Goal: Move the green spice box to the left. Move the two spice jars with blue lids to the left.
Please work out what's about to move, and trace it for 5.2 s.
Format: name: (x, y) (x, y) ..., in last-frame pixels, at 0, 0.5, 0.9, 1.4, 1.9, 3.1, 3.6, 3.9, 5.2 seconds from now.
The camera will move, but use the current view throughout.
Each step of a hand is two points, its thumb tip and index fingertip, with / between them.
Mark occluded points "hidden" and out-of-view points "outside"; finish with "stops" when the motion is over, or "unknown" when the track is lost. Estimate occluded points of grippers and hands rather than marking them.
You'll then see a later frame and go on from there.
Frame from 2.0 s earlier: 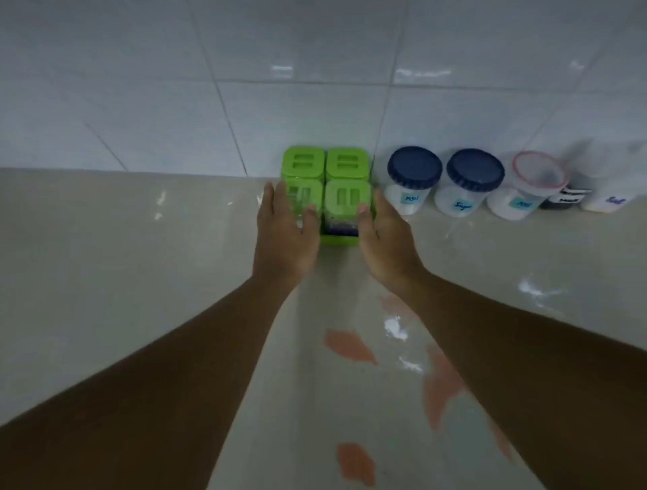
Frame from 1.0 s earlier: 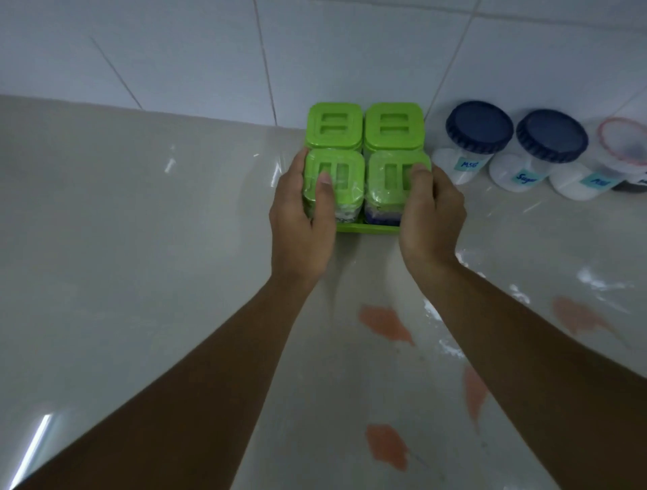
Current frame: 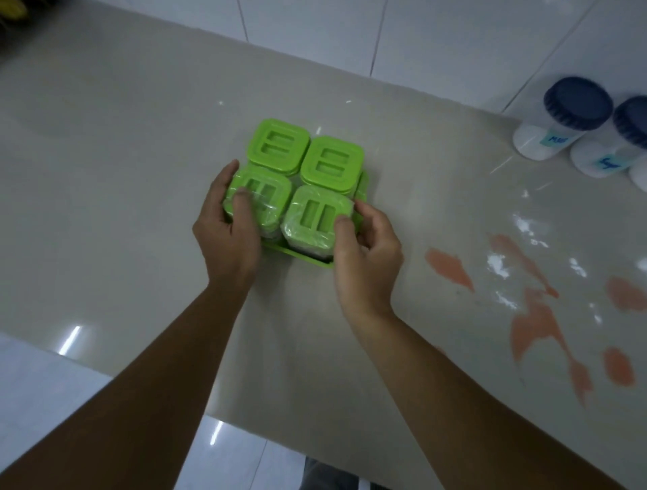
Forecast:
green four-compartment spice box: (298, 190) (257, 177) (253, 175) stops
spice jar with blue lid: (564, 117) (564, 117) (564, 117) (564, 117) (564, 117) (563, 125) (463, 206) (348, 261) hidden
spice jar with blue lid, sugar label: (617, 139) (617, 139) (617, 139) (617, 139) (617, 139) (619, 150) (553, 232) (486, 265) (323, 270)
left hand: (237, 194)/(233, 165) (187, 182)/(184, 161) (181, 175)/(174, 157) (344, 177)/(328, 137) (540, 159)/(538, 115) (564, 160)/(571, 97) (470, 240)/(471, 169) (363, 295)/(341, 230) (258, 237)/(254, 195)
right hand: (342, 215)/(351, 200) (289, 198)/(307, 187) (284, 192)/(308, 181) (389, 215)/(396, 183) (583, 197)/(613, 156) (598, 170)/outside (530, 256)/(610, 216) (453, 294)/(528, 248) (297, 300)/(328, 243)

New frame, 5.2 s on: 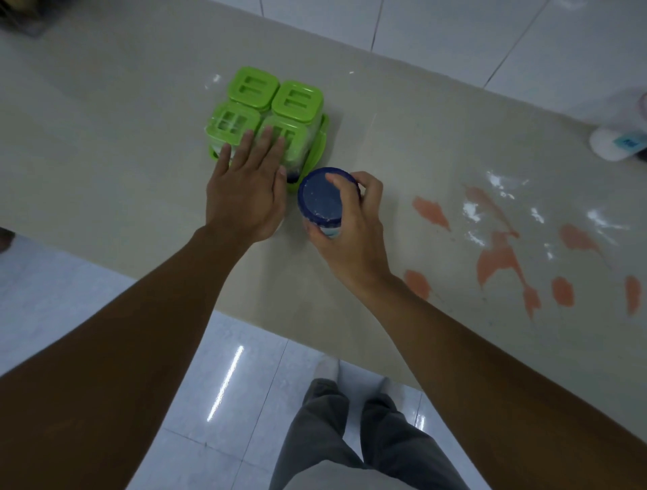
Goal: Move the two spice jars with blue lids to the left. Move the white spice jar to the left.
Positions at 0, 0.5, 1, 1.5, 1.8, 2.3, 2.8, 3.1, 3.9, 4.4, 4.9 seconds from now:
white spice jar with red rim: (622, 131) (622, 131) (622, 131) (622, 131) (622, 131) (638, 121) (581, 152) (504, 152) (377, 136) (360, 135) (363, 136)
left hand: (278, 169)/(274, 138) (299, 149)/(292, 121) (500, 136)/(502, 109) (562, 165)/(564, 140) (563, 168)/(563, 143) (562, 163)/(564, 145) (491, 156)/(486, 136) (410, 194)/(410, 171) (365, 261)/(370, 231) stops
right hand: (307, 223)/(333, 176) (337, 213)/(372, 162) (534, 185)/(556, 152) (620, 162)/outside (630, 134)/outside (616, 131)/outside (556, 157)/(615, 126) (479, 160)/(530, 123) (354, 154)/(383, 108) (368, 167)/(377, 107) (384, 176)/(397, 103)

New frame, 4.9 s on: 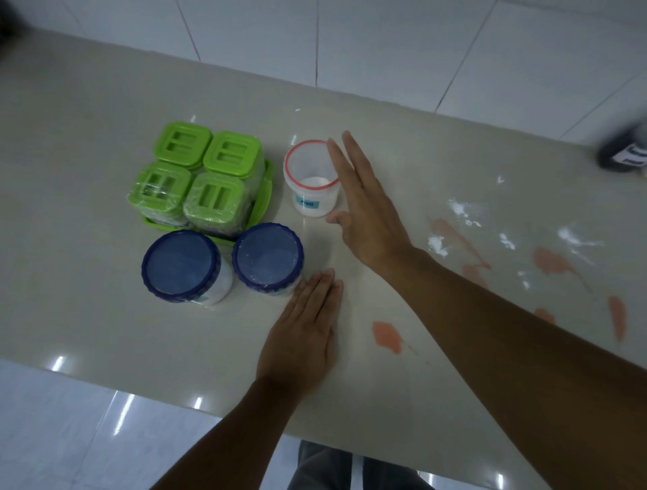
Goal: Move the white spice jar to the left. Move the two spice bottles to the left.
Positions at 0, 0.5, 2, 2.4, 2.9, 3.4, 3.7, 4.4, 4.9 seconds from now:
dark seasoning sauce bottle: (625, 150) (625, 150) (616, 130) (573, 123) (437, 133) (294, 100) (270, 110) (264, 113) (264, 113)
white salt bottle: outside outside outside outside (506, 155) (374, 108) (340, 101) (322, 110) (319, 114)
left hand: (328, 318)/(332, 283) (451, 237)/(443, 207) outside (632, 134)/(606, 106) (472, 139)/(449, 112) (302, 99)/(272, 76) (280, 109)/(248, 84) (261, 122)/(240, 117) (241, 125)/(224, 105)
right hand: (338, 222)/(337, 147) (482, 223)/(501, 179) outside (644, 164)/outside (481, 161)/(528, 142) (346, 118)/(389, 88) (319, 110)/(357, 88) (296, 124)/(340, 97) (312, 124)/(348, 104)

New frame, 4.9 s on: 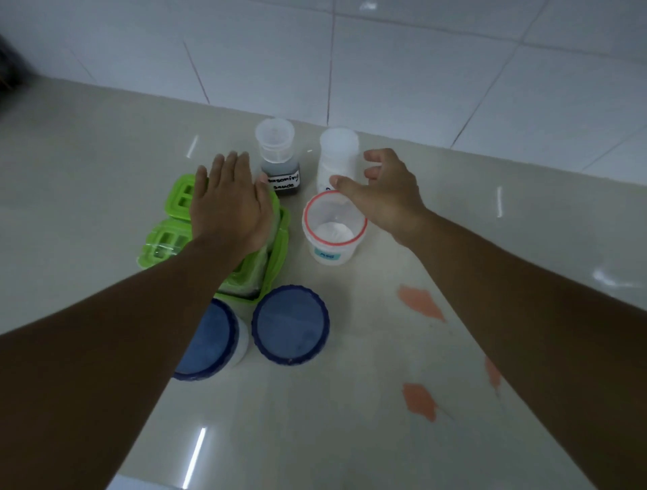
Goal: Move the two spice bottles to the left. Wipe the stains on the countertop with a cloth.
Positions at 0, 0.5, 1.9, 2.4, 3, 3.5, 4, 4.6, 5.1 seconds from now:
blue cloth with black trim: outside outside outside outside (610, 299) (517, 299) (471, 272) (487, 250) (512, 280)
left hand: (257, 178)/(238, 155) (463, 223)/(476, 188) outside (585, 330)/(571, 293) (367, 315)/(358, 280) stops
right hand: (332, 175)/(366, 151) (530, 257)/(530, 235) outside outside (581, 272)/(600, 252) (499, 293)/(501, 260) (441, 275)/(439, 245) (458, 238)/(464, 212) (478, 269)/(480, 239)

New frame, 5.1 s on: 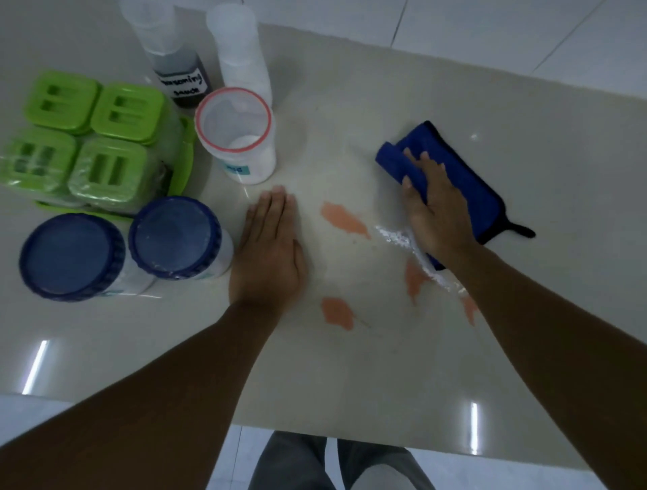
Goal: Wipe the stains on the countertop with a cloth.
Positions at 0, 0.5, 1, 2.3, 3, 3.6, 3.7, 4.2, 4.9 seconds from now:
blue cloth with black trim: (443, 194) (417, 242) (388, 217) (425, 334) (432, 339) (426, 356) (484, 347) (438, 282) (550, 254)
left hand: (285, 236)/(282, 197) (286, 266)/(294, 223) (288, 267)/(294, 228) (273, 300)/(282, 259) (276, 301)/(286, 257) (311, 293)/(323, 253) (312, 293)/(327, 254) (322, 292)/(331, 252) (359, 277)/(364, 238)
right hand: (402, 180)/(407, 149) (390, 274)/(369, 250) (359, 243)/(345, 209) (397, 353)/(376, 323) (406, 349)/(391, 317) (404, 383)/(384, 347) (449, 369)/(434, 331) (398, 305)/(396, 264) (504, 236)/(519, 201)

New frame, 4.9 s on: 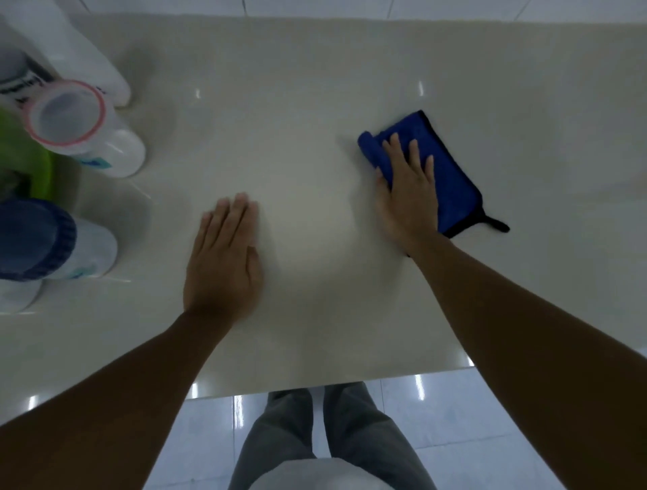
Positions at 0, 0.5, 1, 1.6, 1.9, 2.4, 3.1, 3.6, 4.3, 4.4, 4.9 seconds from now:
blue cloth with black trim: (425, 182) (306, 267) (407, 295) (359, 306) (370, 263) (253, 295) (521, 274) (623, 276) (616, 282) stops
left hand: (245, 242)/(245, 204) (173, 302)/(170, 259) (218, 311)/(221, 266) (219, 309)/(218, 266) (190, 305)/(179, 266) (163, 309)/(145, 271) (363, 262)/(361, 224) (408, 248)/(408, 211) (401, 247)/(389, 208) (392, 241)/(376, 202) (234, 154)/(221, 105)
right hand: (382, 175)/(389, 140) (265, 287)/(262, 243) (374, 301)/(368, 258) (328, 320)/(325, 274) (330, 241)/(345, 203) (231, 320)/(226, 274) (476, 283)/(483, 241) (553, 258)/(578, 225) (508, 240)/(529, 205) (485, 230)/(502, 192) (295, 143)/(309, 90)

